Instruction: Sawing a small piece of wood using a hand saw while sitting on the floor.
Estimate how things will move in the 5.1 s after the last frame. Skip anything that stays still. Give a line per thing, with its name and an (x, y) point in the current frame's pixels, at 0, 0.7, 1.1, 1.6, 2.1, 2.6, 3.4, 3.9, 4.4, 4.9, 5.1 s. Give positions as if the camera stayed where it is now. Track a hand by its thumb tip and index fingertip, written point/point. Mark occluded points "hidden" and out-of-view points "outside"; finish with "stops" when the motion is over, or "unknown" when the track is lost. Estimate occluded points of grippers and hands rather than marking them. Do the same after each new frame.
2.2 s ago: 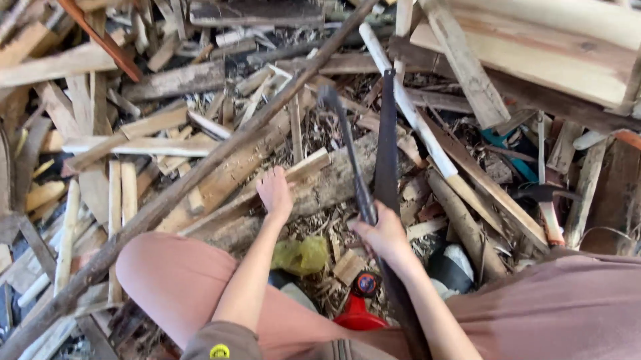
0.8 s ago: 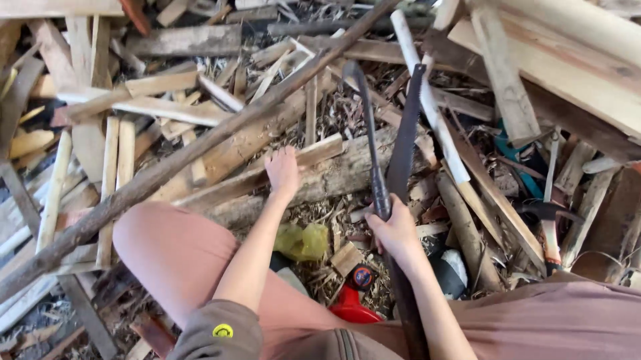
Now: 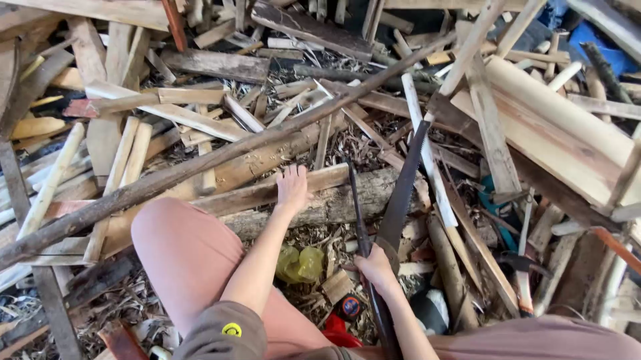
long-handled hooked machete: (365, 245) (370, 238) (370, 236) (370, 250) (375, 247) (372, 240) (369, 239) (374, 233) (377, 228) (376, 231) (371, 240)
left hand: (312, 195)/(304, 173) (324, 187)/(328, 174) (323, 184)/(327, 173) (309, 182)/(315, 180) (312, 180)/(308, 177) (311, 182)/(308, 185) (311, 178)/(304, 181) (310, 179)/(305, 181) (315, 179)/(309, 179) (314, 178)/(307, 179) (306, 183)/(304, 182)
right hand: (357, 260)/(358, 257) (364, 258)/(365, 252) (366, 259)/(368, 243) (365, 267)/(369, 262) (366, 267)/(370, 259) (366, 260)/(369, 246) (363, 255)/(366, 250) (365, 255)/(367, 246) (371, 251)/(372, 246) (368, 255)/(371, 246) (363, 262)/(366, 254)

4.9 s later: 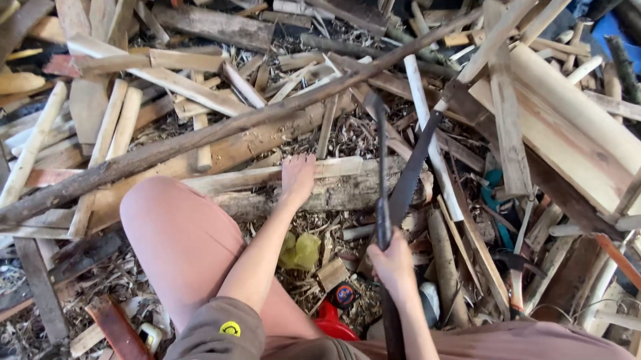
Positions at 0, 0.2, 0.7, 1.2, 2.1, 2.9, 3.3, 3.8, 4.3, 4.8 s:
short wooden plank: (270, 176) (269, 179) (268, 179) (268, 176) (273, 186) (270, 156) (308, 152) (323, 179) (258, 195) (255, 198)
long-handled hooked machete: (384, 226) (376, 235) (380, 232) (383, 228) (373, 242) (371, 236) (363, 237) (357, 242) (385, 242) (371, 249)
left hand: (319, 166)/(312, 166) (310, 170)/(307, 168) (315, 172)/(309, 169) (316, 169)/(309, 165) (326, 174)/(317, 177) (281, 154)/(284, 130) (330, 188)/(303, 124) (350, 189)/(342, 155) (302, 188)/(320, 162) (301, 180)/(292, 184)
right hand: (374, 251)/(377, 241) (367, 256)/(370, 248) (372, 249)/(373, 246) (376, 245)/(376, 242) (367, 255)/(372, 252) (364, 255)/(369, 254) (358, 254)/(360, 248) (352, 260)/(355, 255) (377, 260)/(379, 251) (365, 264)/(370, 260)

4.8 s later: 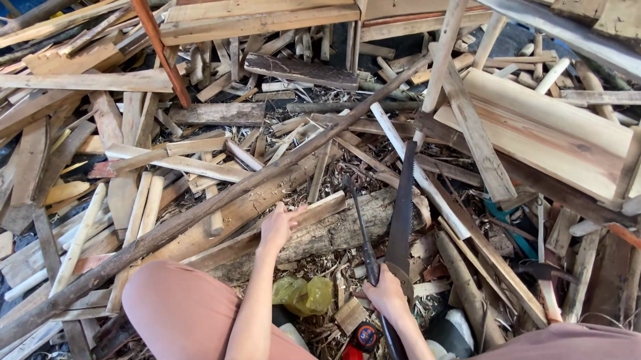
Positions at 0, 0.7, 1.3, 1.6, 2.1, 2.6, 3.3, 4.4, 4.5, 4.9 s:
short wooden plank: (260, 235) (263, 232) (261, 232) (262, 227) (261, 227) (262, 229) (269, 230) (269, 226) stops
long-handled hooked machete: (373, 270) (380, 252) (362, 263) (361, 262) (360, 257) (360, 262) (370, 258) (363, 264) (365, 262) (360, 259)
left hand: (300, 213)/(292, 218) (305, 216)/(305, 209) (303, 218)/(303, 207) (306, 213)/(305, 203) (304, 213)/(304, 205) (311, 214)/(304, 206) (315, 212)/(310, 215) (313, 209)/(313, 210) (315, 211)/(309, 211) (315, 207)/(309, 205)
right hand: (369, 285)/(373, 281) (365, 262)/(373, 252) (352, 274)/(355, 266) (353, 272)/(360, 263) (353, 269)/(360, 271) (354, 274)/(359, 273) (360, 272)/(366, 273) (359, 278)/(359, 278) (358, 279)/(360, 276) (355, 272)/(356, 272)

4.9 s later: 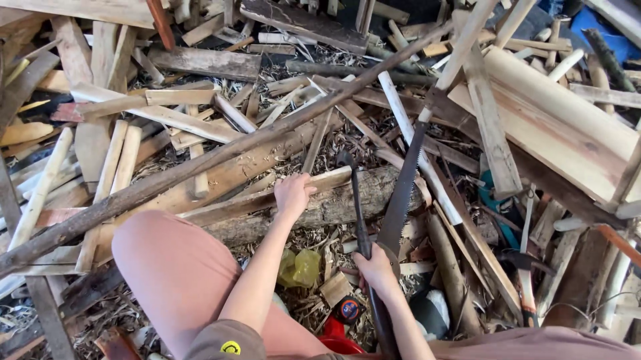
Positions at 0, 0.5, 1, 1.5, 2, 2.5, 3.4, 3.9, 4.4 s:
short wooden plank: (264, 200) (263, 201) (264, 205) (269, 199) (284, 210) (371, 253) (374, 257) (382, 260) (291, 199)
long-handled hooked machete: (364, 243) (368, 240) (376, 238) (368, 249) (380, 253) (385, 280) stops
left hand: (316, 185)/(310, 182) (315, 186)/(307, 180) (316, 188)/(311, 187) (317, 180)/(315, 181) (295, 214)/(300, 194) (387, 241)/(385, 247) (409, 274)/(400, 223) (403, 288)/(410, 233) (299, 210)/(316, 159)
right hand: (358, 257)/(358, 256) (356, 252)/(361, 253) (365, 249)/(369, 248) (358, 261)/(360, 260) (370, 262)/(386, 252) (471, 267)/(499, 243) (492, 253)/(483, 241) (443, 250)/(463, 213) (403, 239)/(403, 223)

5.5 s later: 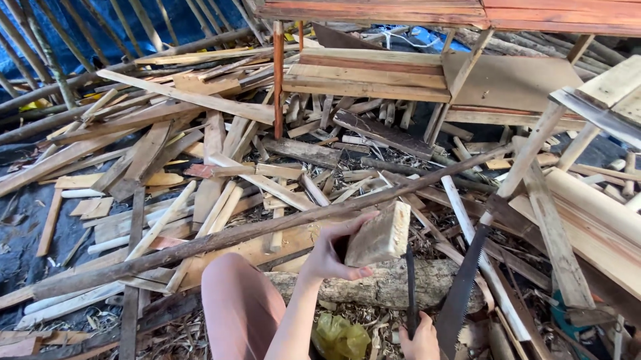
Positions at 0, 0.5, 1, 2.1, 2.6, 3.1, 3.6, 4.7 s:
short wooden plank: (373, 242) (320, 259) (321, 268) (314, 259) (318, 264) stops
long-handled hooked machete: (413, 320) (425, 310) (417, 313) (416, 288) (411, 299) (404, 313) (408, 313) (408, 305)
left hand: (364, 278)/(372, 216) (362, 265)/(369, 232) (368, 273)/(368, 245) (359, 257)/(356, 252) (364, 257)/(356, 253) (368, 256)/(358, 253) (362, 264)/(358, 259) (365, 258)/(359, 254)
right hand: (402, 330)/(424, 315) (418, 320)/(417, 319) (408, 319)/(419, 304) (407, 311)/(425, 281) (404, 321)/(411, 319) (397, 333)/(403, 330) (398, 333)/(407, 330) (399, 325)/(403, 323)

